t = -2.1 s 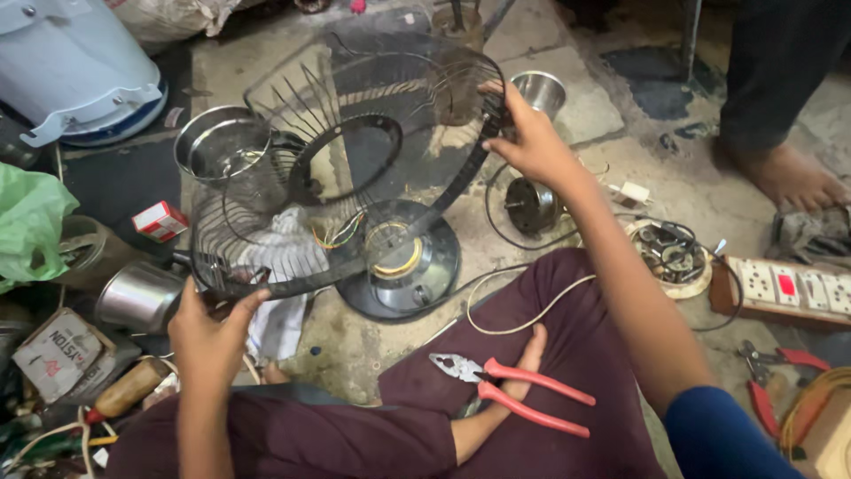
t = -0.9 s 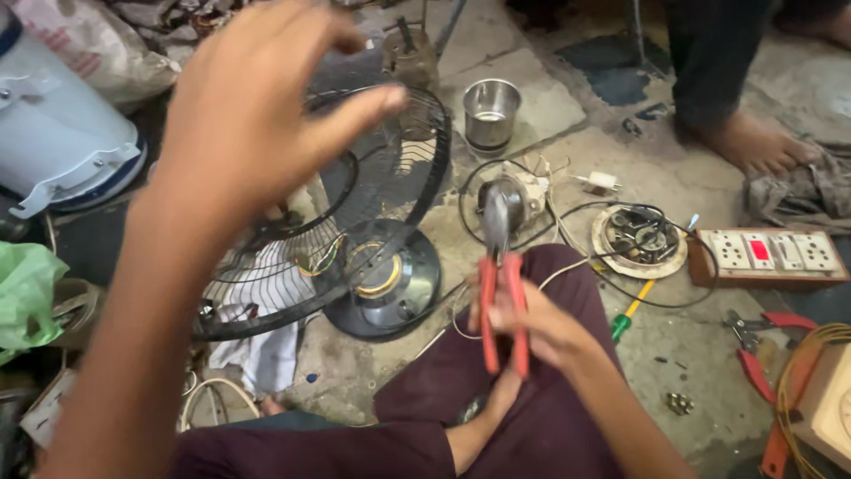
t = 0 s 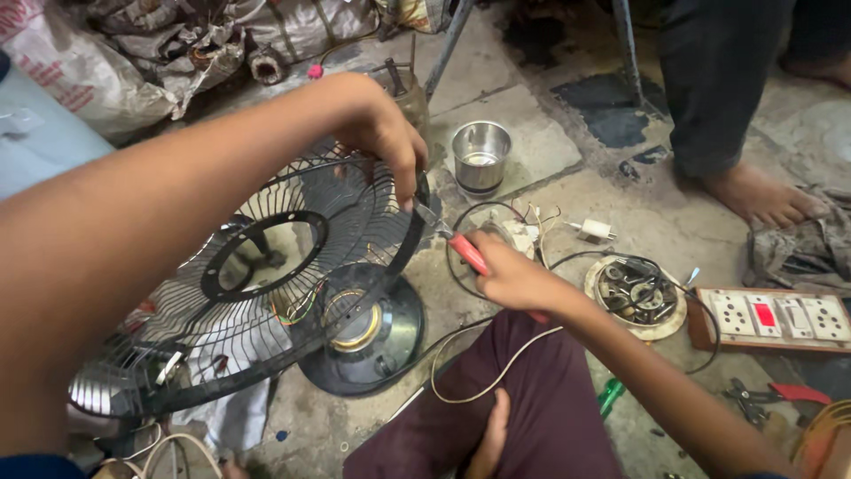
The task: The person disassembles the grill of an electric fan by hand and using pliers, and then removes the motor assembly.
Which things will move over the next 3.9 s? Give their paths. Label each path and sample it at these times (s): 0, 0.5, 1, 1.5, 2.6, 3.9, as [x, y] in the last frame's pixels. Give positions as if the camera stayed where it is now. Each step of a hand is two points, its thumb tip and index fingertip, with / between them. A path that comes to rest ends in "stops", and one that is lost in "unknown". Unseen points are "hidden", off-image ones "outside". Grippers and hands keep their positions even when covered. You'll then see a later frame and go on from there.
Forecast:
red-handled combination pliers: [464, 247] [467, 245] [459, 257] [353, 269] [364, 270] [404, 308]
left hand: [407, 204]/[415, 179] [402, 190]/[417, 186] [391, 181]/[427, 178] [393, 185]/[428, 178] [398, 190]/[428, 181] [441, 176]/[427, 179]
right hand: [480, 280]/[465, 248] [478, 285]/[463, 258] [469, 292]/[460, 266] [331, 296]/[338, 253] [348, 297]/[353, 255] [395, 335]/[380, 313]

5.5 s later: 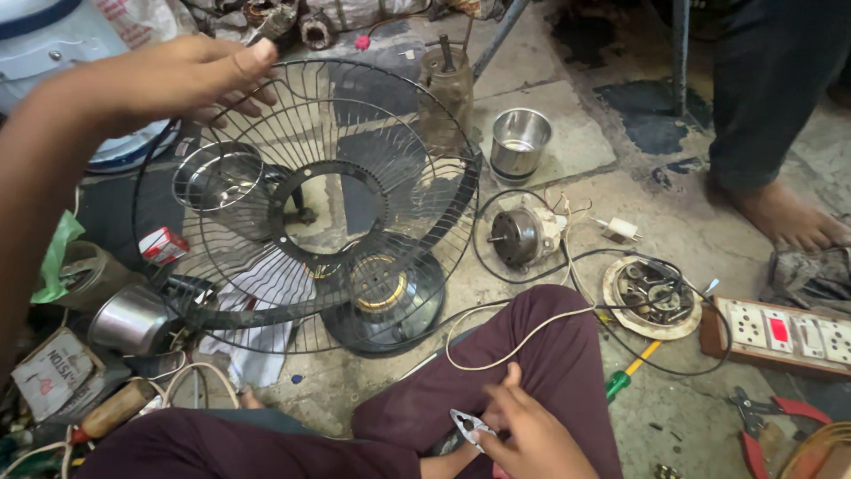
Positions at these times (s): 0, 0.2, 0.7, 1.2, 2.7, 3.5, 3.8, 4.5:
red-handled combination pliers: [481, 438] [476, 428] [520, 470] stops
fan motor assembly: [527, 233] [527, 233] [527, 233] [523, 232] [569, 250] [535, 308] [469, 330] [405, 363]
left hand: [262, 56]/[264, 75] [302, 105]/[290, 97] [310, 157]/[272, 94] unknown
right hand: [480, 439]/[487, 387] [465, 428]/[469, 378] [509, 391]/[516, 353] [504, 235]/[560, 205] [623, 276]/[575, 246] [545, 291]/[512, 270] [442, 319]/[423, 291] [397, 430]/[386, 347]

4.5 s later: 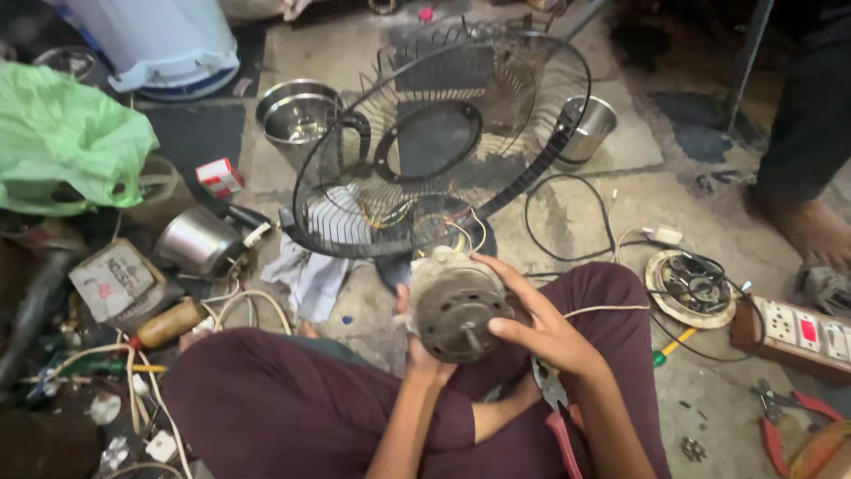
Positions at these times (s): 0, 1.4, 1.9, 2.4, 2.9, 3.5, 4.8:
fan motor assembly: [457, 309] [460, 330] [460, 333] [459, 325] [457, 313] [461, 313] [451, 129]
left hand: [400, 292]/[452, 272] [414, 287]/[462, 281] [407, 296]/[451, 284] [410, 296]/[447, 282] [407, 296]/[442, 280] [410, 296]/[445, 281] [421, 167]/[387, 156]
right hand: [495, 329]/[479, 265] [483, 349]/[482, 276] [470, 346]/[473, 281] [526, 308]/[526, 270] [579, 292]/[527, 278] [535, 313]/[521, 289] [472, 194]/[492, 159]

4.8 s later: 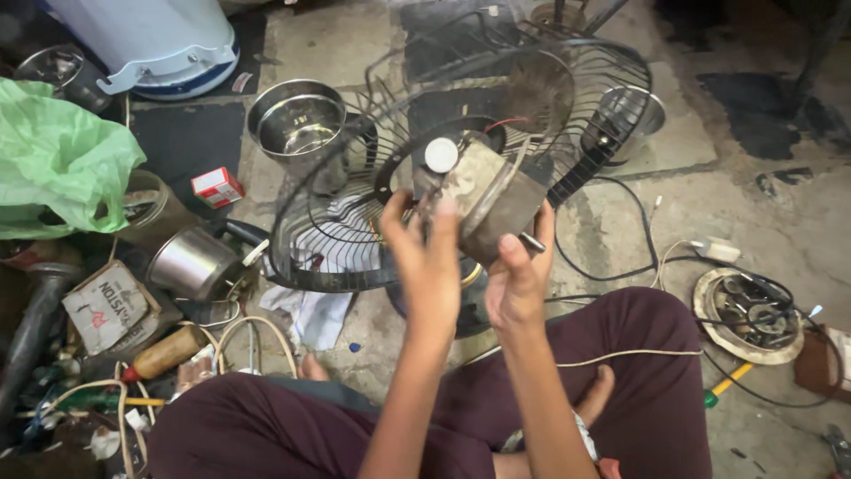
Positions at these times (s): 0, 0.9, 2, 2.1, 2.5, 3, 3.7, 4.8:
black wire fan grill: [459, 157] [459, 157] [434, 175] [433, 174] [435, 174] [437, 172] [443, 172] [415, 196]
fan motor assembly: [487, 200] [445, 174] [450, 187] [448, 185] [446, 183] [435, 183] [418, 176] [428, 178]
left hand: [444, 206]/[405, 189] [181, 171]/[188, 136] [424, 143]/[467, 115] [427, 140]/[459, 112] [423, 104]/[424, 94] [370, 106]/[399, 128] [349, 102]/[401, 130] [345, 119]/[398, 139]
right hand: [506, 244]/[529, 190] [410, 212]/[498, 154] [422, 230]/[505, 175] [420, 232]/[502, 175] [420, 230]/[503, 174] [407, 229]/[488, 167] [390, 219]/[467, 159] [397, 224]/[469, 153]

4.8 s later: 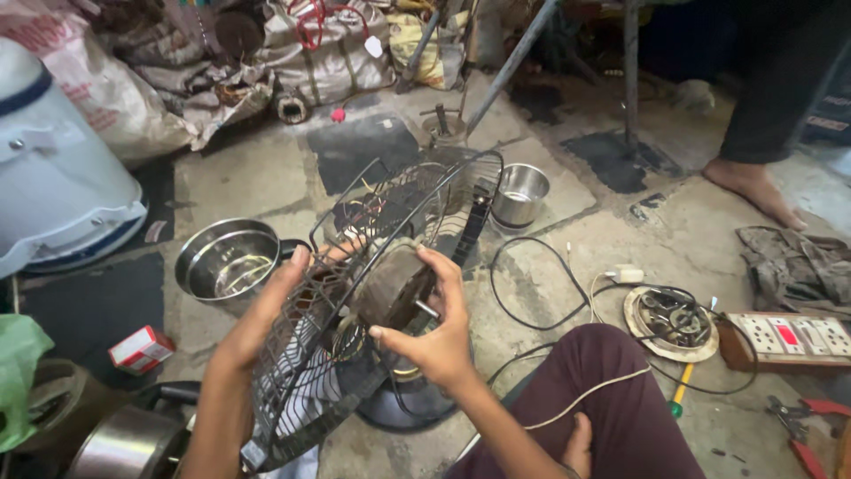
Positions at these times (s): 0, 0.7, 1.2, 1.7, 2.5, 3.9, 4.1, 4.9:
left hand: [304, 251]/[352, 253] [305, 266]/[345, 260] [309, 281]/[349, 266] [314, 275]/[352, 271] [320, 274]/[359, 261] [310, 271]/[344, 265] [305, 275]/[340, 266] [313, 271]/[349, 262]
right hand: [373, 332]/[421, 252] [370, 332]/[421, 252] [368, 344]/[396, 253] [370, 345]/[390, 263] [369, 336]/[398, 259] [367, 346]/[399, 248] [362, 342]/[396, 249] [371, 346]/[404, 229]

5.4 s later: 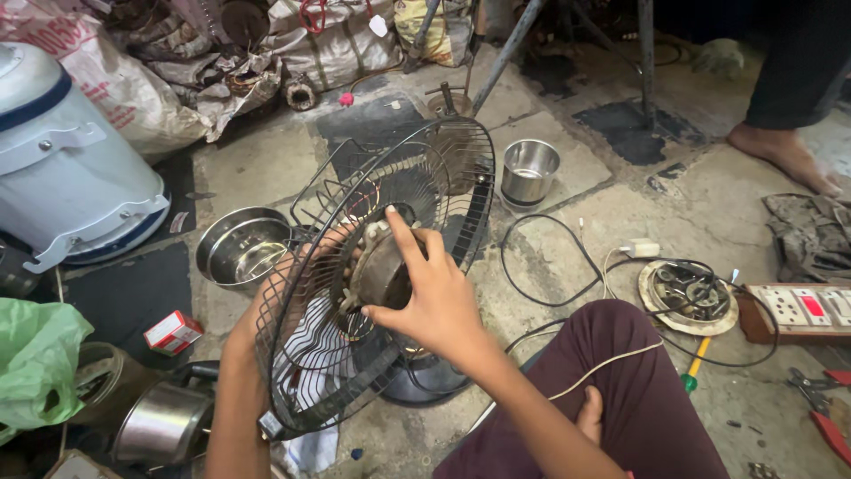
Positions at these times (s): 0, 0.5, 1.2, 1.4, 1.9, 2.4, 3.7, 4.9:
fan motor assembly: [379, 267] [379, 264] [381, 264] [378, 267] [377, 266] [378, 262] [427, 31] [368, 246]
left hand: [294, 270]/[321, 253] [290, 272]/[312, 256] [289, 275]/[313, 253] [291, 273]/[319, 255] [291, 266]/[330, 247] [282, 257]/[322, 236] [344, 50]/[351, 63] [332, 217]/[348, 218]
right hand: [367, 317]/[393, 209] [366, 312]/[402, 210] [367, 307]/[405, 219] [367, 307]/[405, 222] [363, 311]/[403, 225] [369, 307]/[406, 227] [442, 67]/outside [408, 280]/[417, 226]

